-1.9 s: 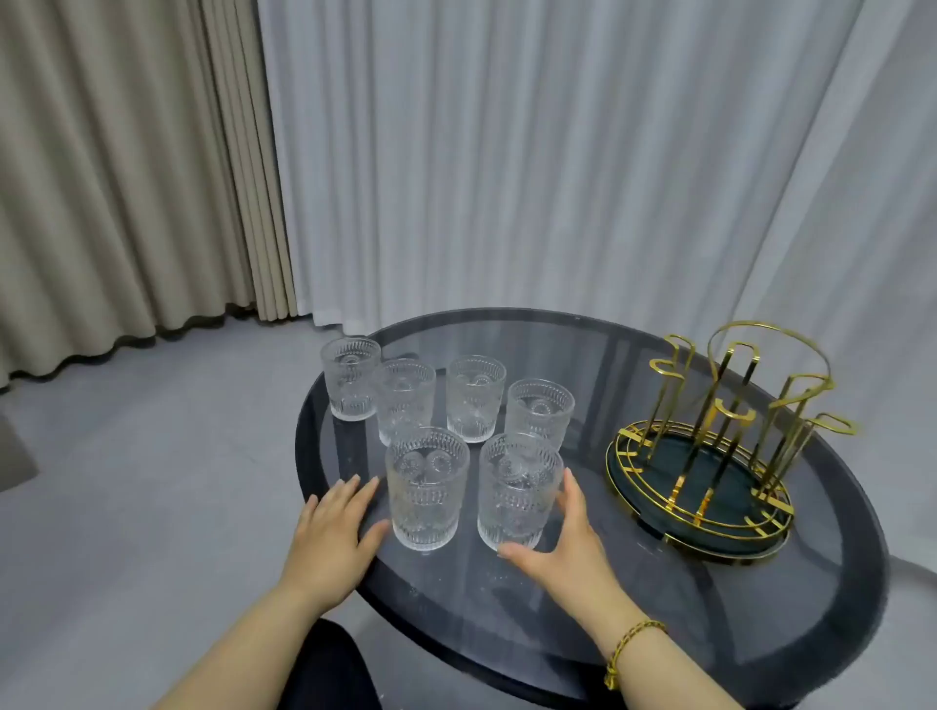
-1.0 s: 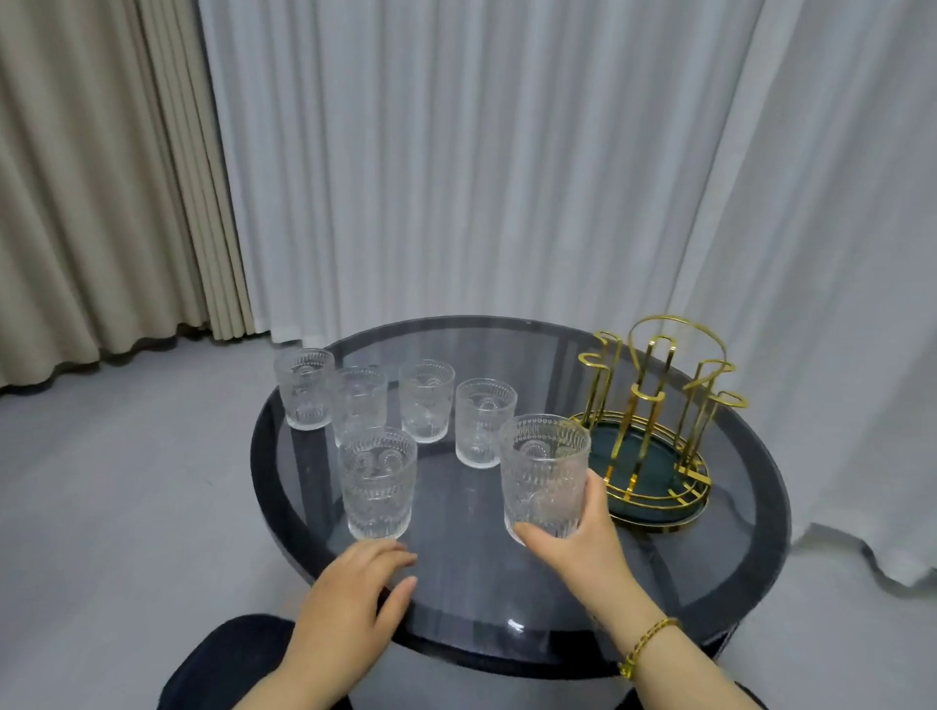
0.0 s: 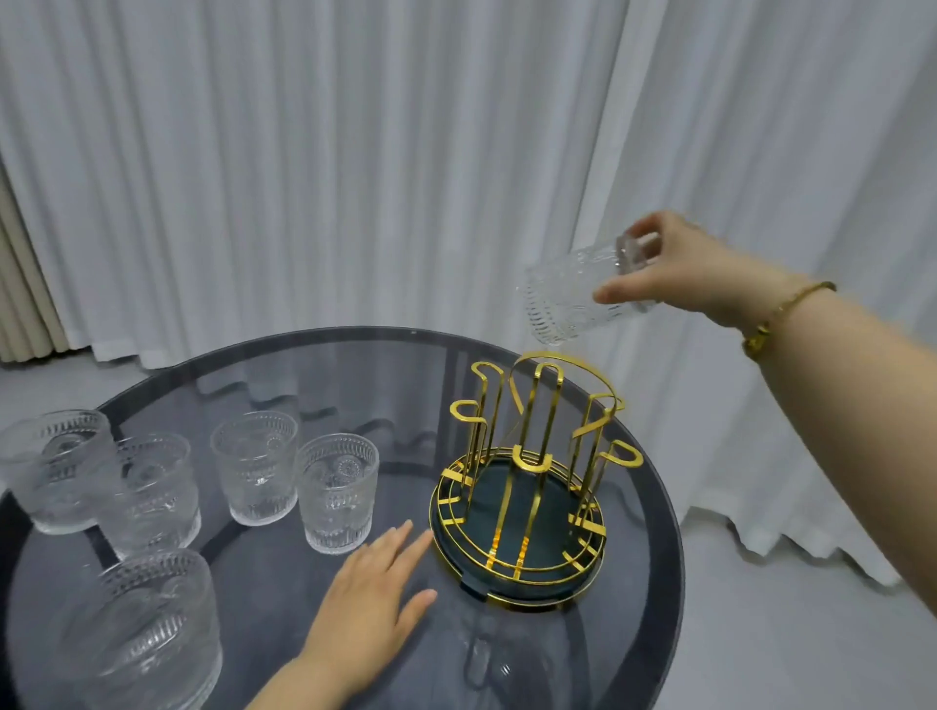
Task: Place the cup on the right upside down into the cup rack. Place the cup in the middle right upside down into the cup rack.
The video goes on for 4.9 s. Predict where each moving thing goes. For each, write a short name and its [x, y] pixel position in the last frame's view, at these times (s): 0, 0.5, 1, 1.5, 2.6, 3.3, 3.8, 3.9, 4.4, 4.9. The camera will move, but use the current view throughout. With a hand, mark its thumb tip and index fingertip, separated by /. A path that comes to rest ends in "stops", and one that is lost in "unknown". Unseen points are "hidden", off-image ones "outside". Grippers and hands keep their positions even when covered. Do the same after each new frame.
clear ribbed glass cup: [589, 290] [486, 352] [475, 400] stops
clear ribbed glass cup: [143, 640] [143, 640] [143, 640] [143, 640] [143, 640] [157, 635] [334, 554] [409, 531] [644, 305] [580, 316]
left hand: [438, 576]/[435, 512] [407, 705]/[399, 627] [409, 698]/[401, 626] [405, 691]/[398, 621] outside/[6, 659] outside/[47, 650] [228, 654]/[225, 577] [295, 639]/[288, 562] [371, 658]/[369, 565] [374, 591]/[353, 647]
right hand: [586, 293]/[614, 235] [476, 348]/[485, 292] [462, 399]/[466, 347] [461, 400]/[466, 344] [161, 703]/[230, 567] outside/[190, 599] [325, 648]/[365, 495] [413, 614]/[453, 489] [639, 316]/[686, 235] [569, 318]/[596, 252]

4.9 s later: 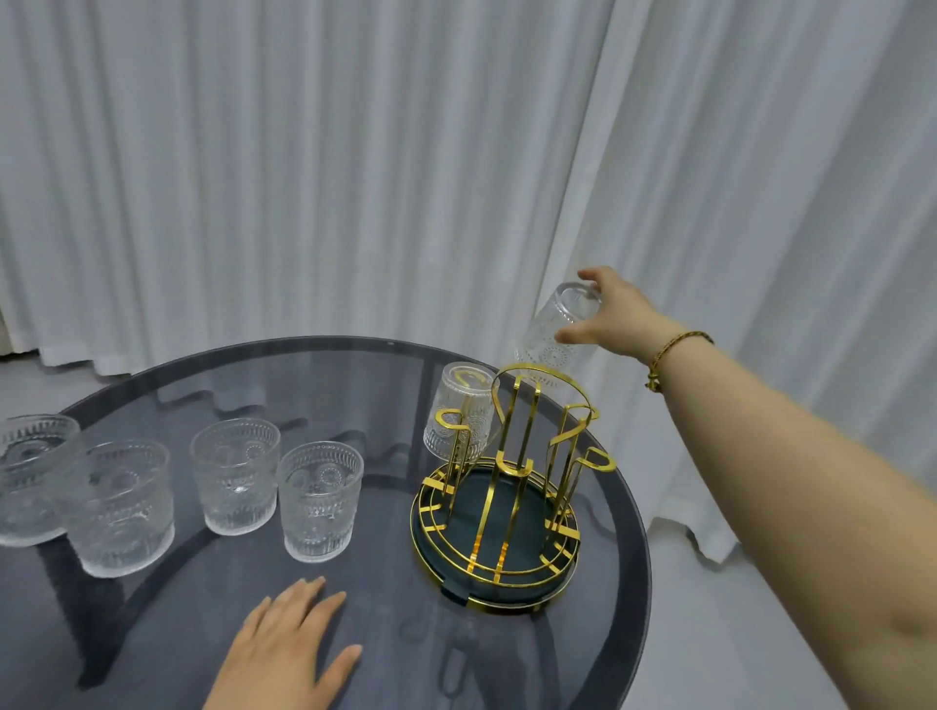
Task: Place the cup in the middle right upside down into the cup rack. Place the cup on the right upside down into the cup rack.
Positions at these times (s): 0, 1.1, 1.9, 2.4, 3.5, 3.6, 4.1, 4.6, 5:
clear ribbed glass cup: [561, 331] [524, 410] stops
clear ribbed glass cup: [319, 501] [319, 501] [319, 501] [319, 501] [341, 501] [367, 517] [646, 525] [715, 436] [643, 390]
left hand: [362, 595]/[335, 655] [360, 639]/[347, 572] [362, 621]/[344, 566] [262, 615]/[249, 571] [253, 613]/[244, 577] [257, 618]/[255, 575] [454, 610]/[448, 535] [471, 606]/[463, 534] [468, 599]/[457, 531]
right hand: [550, 333]/[575, 271] [519, 413]/[520, 356] [523, 397]/[532, 354] [400, 463]/[404, 441] [301, 561]/[358, 484] [336, 586]/[382, 490] [648, 608]/[677, 515] [730, 437]/[756, 386] [636, 382]/[655, 321]

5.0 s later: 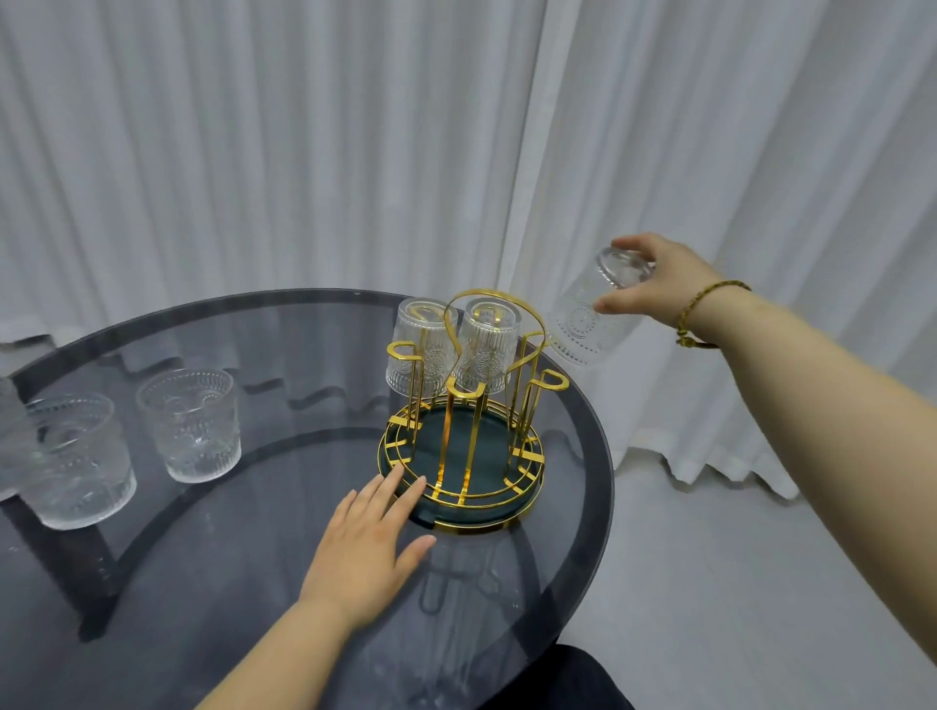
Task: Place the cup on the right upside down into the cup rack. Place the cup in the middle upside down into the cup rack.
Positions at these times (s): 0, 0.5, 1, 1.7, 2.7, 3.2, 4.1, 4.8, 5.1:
clear ribbed glass cup: [597, 309] [546, 347] [536, 372] [536, 363] stops
clear ribbed glass cup: [192, 425] [192, 425] [192, 425] [192, 425] [192, 425] [196, 421] [505, 443] [577, 376] [546, 407]
left hand: [432, 521]/[420, 461] [430, 518]/[414, 458] [429, 518]/[413, 457] [427, 518]/[413, 460] [161, 598]/[147, 578] [158, 647]/[138, 614] [346, 520]/[347, 466] [401, 517]/[403, 463] [401, 517]/[404, 463]
right hand: [588, 300]/[609, 237] [533, 347]/[545, 289] [524, 367]/[526, 318] [545, 356]/[556, 302] [174, 494]/[251, 412] [167, 465]/[231, 423] [532, 456]/[563, 367] [567, 359]/[586, 294] [527, 390]/[556, 320]

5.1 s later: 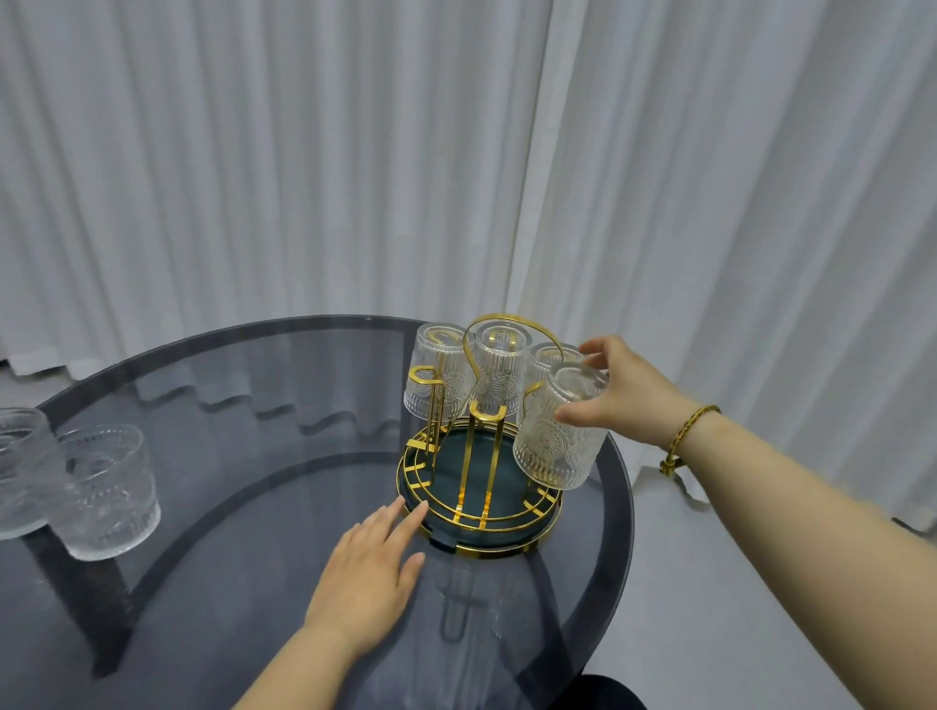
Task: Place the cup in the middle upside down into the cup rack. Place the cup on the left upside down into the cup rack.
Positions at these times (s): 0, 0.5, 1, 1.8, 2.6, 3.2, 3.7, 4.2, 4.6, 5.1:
clear ribbed glass cup: [564, 426] [562, 441] [555, 449] stops
clear ribbed glass cup: [103, 490] [103, 490] [103, 490] [100, 488] [161, 481] [416, 401] [503, 379] [467, 438] [465, 451] [464, 458]
left hand: [423, 540]/[424, 485] [424, 539]/[423, 484] [326, 547]/[329, 515] [71, 613]/[76, 587] [75, 614]/[72, 586] [297, 581]/[288, 539] [303, 582]/[295, 546] stops
right hand: [546, 410]/[571, 341] [540, 424]/[558, 352] [486, 389]/[487, 363] [55, 565]/[162, 450] [139, 536]/[198, 452] [423, 409]/[469, 326] [487, 357]/[498, 282] [444, 427]/[453, 357] [446, 442]/[452, 376] [439, 438]/[449, 382]

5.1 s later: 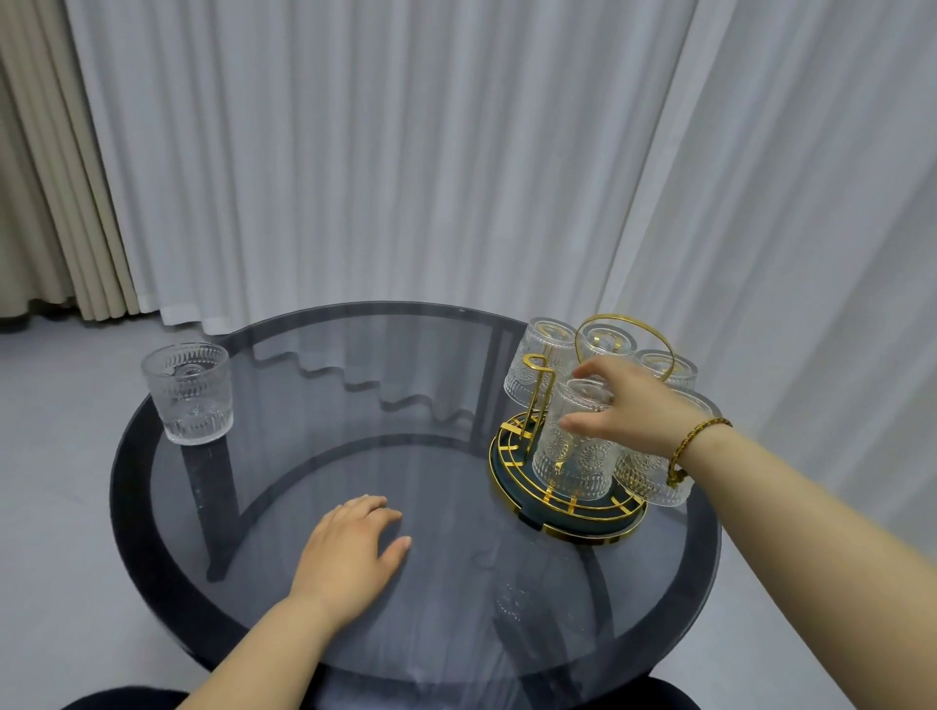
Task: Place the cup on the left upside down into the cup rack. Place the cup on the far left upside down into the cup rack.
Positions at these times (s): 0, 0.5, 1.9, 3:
clear ribbed glass cup: [578, 438] [550, 438] stops
clear ribbed glass cup: [190, 392] [190, 392] [381, 345] [521, 382]
left hand: [410, 523]/[404, 495] [223, 498]/[190, 455] [345, 496]/[327, 454] [376, 510]/[360, 472]
right hand: [552, 418]/[563, 371] [346, 425]/[353, 392] [382, 352]/[414, 300] [512, 381]/[510, 323]

